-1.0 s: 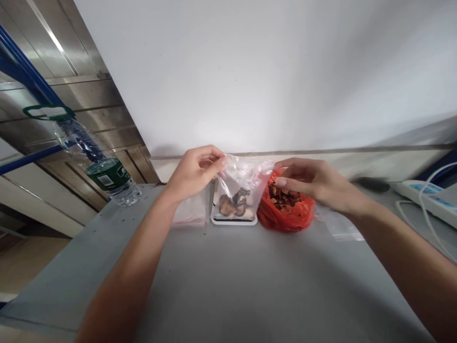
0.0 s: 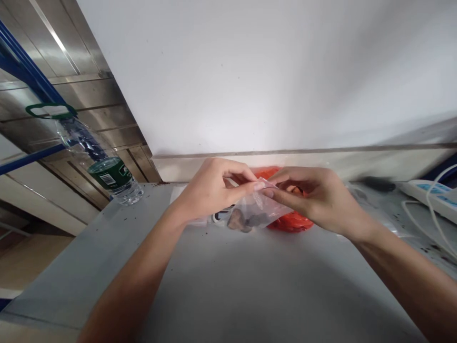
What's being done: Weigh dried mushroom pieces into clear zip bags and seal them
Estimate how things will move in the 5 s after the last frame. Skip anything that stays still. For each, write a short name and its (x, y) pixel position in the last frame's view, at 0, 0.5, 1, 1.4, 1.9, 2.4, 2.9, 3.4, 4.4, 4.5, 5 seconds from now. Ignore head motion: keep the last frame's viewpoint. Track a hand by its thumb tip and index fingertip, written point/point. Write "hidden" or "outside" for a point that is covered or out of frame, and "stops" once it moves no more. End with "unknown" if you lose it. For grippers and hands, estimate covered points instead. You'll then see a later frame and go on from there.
clear zip bag of dried mushrooms: (251, 209) (256, 212) (264, 210) (261, 204) (261, 202) (268, 201) (275, 215) (371, 154) (345, 188) stops
left hand: (266, 184)/(265, 194) (264, 189)/(260, 202) (249, 184)/(244, 198) (247, 181)/(241, 196) (244, 180)/(239, 192) (243, 179)/(238, 192) (281, 186)/(278, 197) (262, 193)/(256, 207) (197, 201)/(192, 200) (199, 207)/(191, 203) (193, 210)/(185, 207)
right hand: (262, 189)/(261, 195) (263, 192)/(265, 200) (267, 193)/(271, 199) (272, 189)/(275, 194) (280, 188)/(283, 193) (285, 182)/(300, 188) (276, 216)/(277, 224) (377, 161)/(358, 157) (251, 216)/(235, 205) (248, 215)/(231, 207) (259, 200)/(251, 202)

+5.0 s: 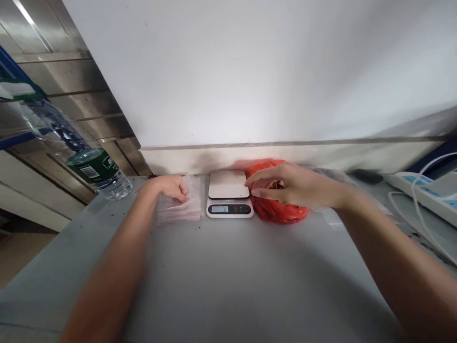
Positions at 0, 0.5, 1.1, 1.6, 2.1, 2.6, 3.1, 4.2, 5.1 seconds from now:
clear zip bag: (181, 197) (216, 171) (223, 166) (222, 184) (222, 184) (222, 184) (225, 181) (239, 178) (225, 177)
left hand: (185, 204)/(176, 201) (222, 171)/(217, 178) (233, 189)/(226, 191) (205, 181)/(205, 183) (201, 182)/(202, 177) (201, 182)/(199, 182) (219, 193)/(218, 200) (240, 166)/(238, 173) (248, 199)/(235, 171)
right hand: (252, 193)/(245, 195) (246, 189)/(259, 184) (241, 182)/(268, 179) (257, 169)/(277, 174) (257, 172)/(271, 179) (259, 170)/(271, 178) (259, 177)/(278, 182) (255, 179)/(250, 179) (274, 189)/(278, 187)

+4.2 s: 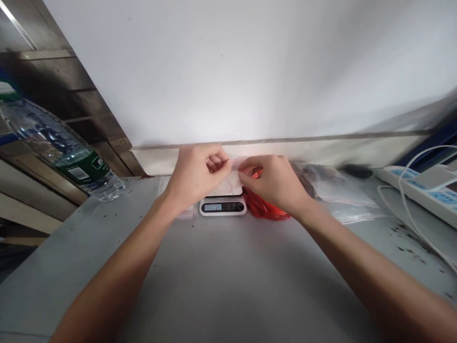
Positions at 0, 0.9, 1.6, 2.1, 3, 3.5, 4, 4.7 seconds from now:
clear zip bag: (230, 176) (217, 176) (216, 190) (209, 187) (234, 188) (223, 174) (228, 180) (235, 188)
left hand: (229, 164)/(227, 172) (237, 197)/(226, 170) (226, 213)/(226, 178) (219, 206)/(217, 173) (251, 215)/(244, 172) (247, 180)/(235, 152) unknown
right hand: (245, 177)/(241, 177) (265, 186)/(270, 184) (268, 194)/(268, 190) (268, 197)/(269, 189) (244, 186)/(242, 181) (273, 192)/(270, 188) (276, 192)/(271, 193) (272, 164)/(271, 165)

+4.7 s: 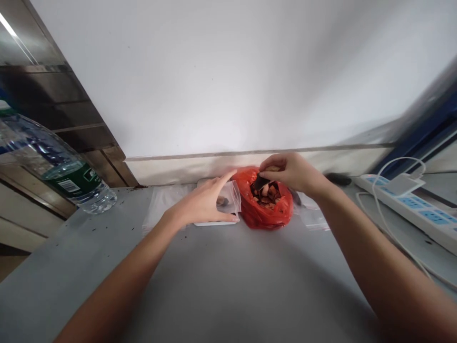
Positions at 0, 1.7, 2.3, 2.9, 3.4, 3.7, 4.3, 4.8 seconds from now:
clear zip bag: (227, 198) (219, 169) (213, 194) (214, 196) (214, 196) (222, 199) (215, 165) (213, 182)
left hand: (239, 222)/(237, 170) (216, 192)/(210, 189) (194, 189)/(207, 182) (192, 181)/(193, 185) (195, 182)/(194, 187) (219, 207)/(209, 201) (192, 160)/(201, 162) (206, 182)/(214, 173)
right hand: (261, 175)/(260, 175) (237, 165)/(238, 174) (226, 222)/(219, 225) (245, 192)/(271, 195) (251, 189)/(272, 194) (260, 201)/(257, 203) (262, 197)/(259, 202) (262, 202)/(256, 203)

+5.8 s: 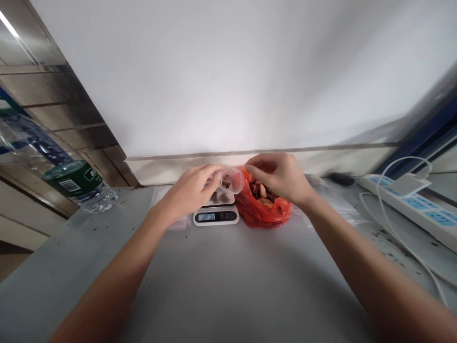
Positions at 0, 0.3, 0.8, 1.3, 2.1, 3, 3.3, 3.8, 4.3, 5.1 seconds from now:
clear zip bag: (228, 183) (221, 192) (214, 195) (214, 195) (218, 192) (213, 195) (213, 195) (213, 194) (210, 183) (232, 208)
pale dried mushroom piece: hidden hidden (258, 190) (257, 189) (214, 206) (214, 206) (214, 206) (214, 206) (210, 187) hidden
left hand: (219, 176)/(225, 176) (210, 204)/(209, 193) (206, 186)/(197, 188) (207, 196)/(198, 195) (207, 193)/(199, 202) (198, 189)/(188, 197) (200, 190)/(190, 198) (199, 207)/(196, 204) (200, 168)/(200, 177) (216, 184)/(209, 191)
right hand: (247, 168)/(244, 174) (264, 192)/(262, 198) (259, 193)/(257, 194) (260, 187)/(259, 187) (238, 181)/(236, 183) (255, 180)/(260, 188) (255, 180)/(260, 187) (252, 183)/(254, 185) (229, 198)/(222, 189) (237, 184)/(249, 190)

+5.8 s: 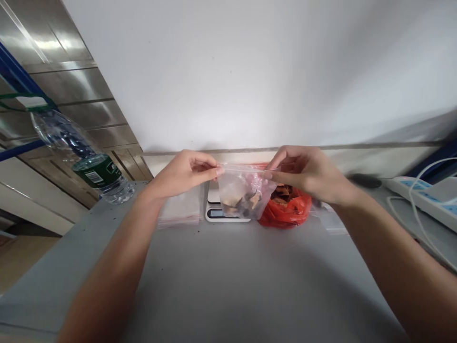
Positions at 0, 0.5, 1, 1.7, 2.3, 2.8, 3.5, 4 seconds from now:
clear zip bag: (244, 192) (247, 194) (246, 196) (246, 193) (242, 187) (245, 190) (256, 200) (337, 161)
left hand: (226, 172)/(224, 180) (237, 175)/(238, 185) (241, 177)/(243, 189) (234, 172)/(233, 184) (228, 164)/(226, 174) (230, 168)/(227, 178) (258, 167)/(264, 176) (267, 204)/(271, 211)
right hand: (258, 175)/(273, 176) (248, 179)/(247, 182) (248, 179)/(244, 185) (250, 177)/(255, 185) (263, 172)/(263, 176) (264, 171)/(278, 179) (264, 198)/(264, 207) (364, 170)/(331, 162)

